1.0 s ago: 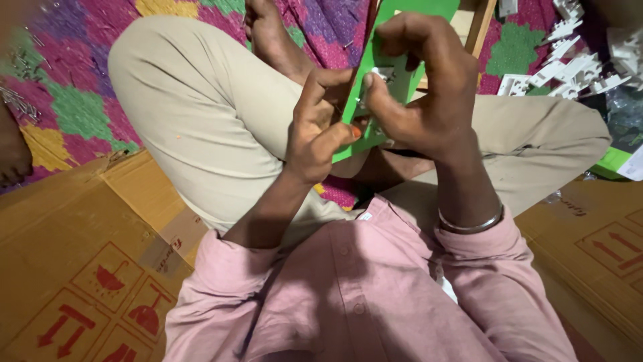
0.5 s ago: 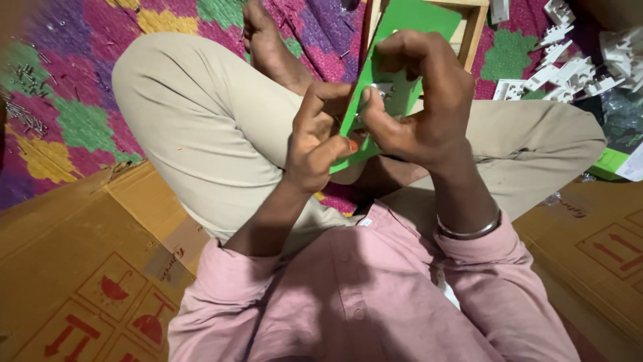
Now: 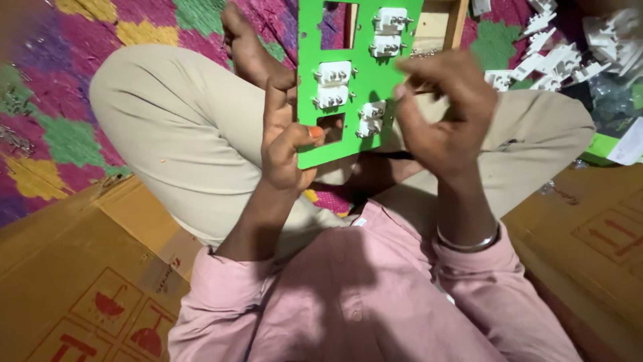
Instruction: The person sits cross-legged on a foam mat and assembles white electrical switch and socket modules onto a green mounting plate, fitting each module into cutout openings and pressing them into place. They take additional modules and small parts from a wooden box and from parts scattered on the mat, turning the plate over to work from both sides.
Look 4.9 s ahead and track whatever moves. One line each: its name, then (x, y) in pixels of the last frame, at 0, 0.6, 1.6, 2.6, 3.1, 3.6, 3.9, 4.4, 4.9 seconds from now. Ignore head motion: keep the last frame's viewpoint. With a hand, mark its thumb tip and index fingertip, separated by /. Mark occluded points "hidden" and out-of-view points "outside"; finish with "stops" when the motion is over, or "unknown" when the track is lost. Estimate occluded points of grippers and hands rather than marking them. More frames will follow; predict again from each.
green mounting plate with white switches: (354, 72) (357, 77) (308, 38) outside outside outside (316, 26) (360, 50) (299, 26)
white socket module: hidden hidden hidden hidden hidden hidden (552, 128) (514, 122) (496, 96)
left hand: (316, 133)/(306, 77) (322, 135)/(311, 89) (244, 87)/(261, 84) (147, 48)/(148, 17) (217, 68)/(202, 44) (185, 78)/(191, 53) (247, 95)/(259, 83) (291, 120)/(306, 88) (251, 101)/(250, 63)
right hand: (392, 74)/(393, 48) (364, 110)/(372, 92) (463, 71)/(450, 61) (447, 63)/(453, 54) unknown

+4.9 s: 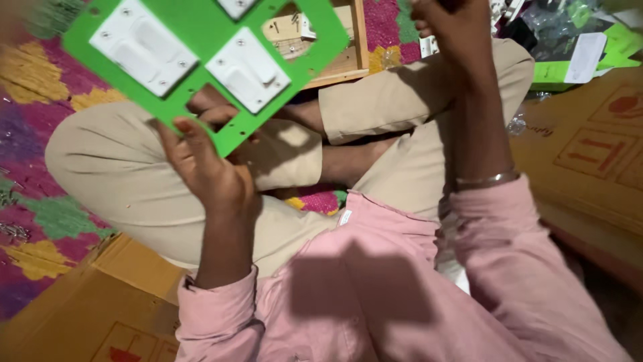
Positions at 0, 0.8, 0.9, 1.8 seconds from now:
green mounting plate with white switches: (206, 42) (194, 34) (201, 35) (255, 44)
white socket module: (415, 48) (385, 23) (393, 24) (325, 59)
left hand: (179, 124)/(176, 91) (169, 119)/(168, 89) (178, 117)/(178, 91) (220, 153)/(231, 99)
right hand: (411, 0)/(412, 1) (416, 13)/(376, 3) (413, 23)/(376, 4) (331, 52)/(329, 29)

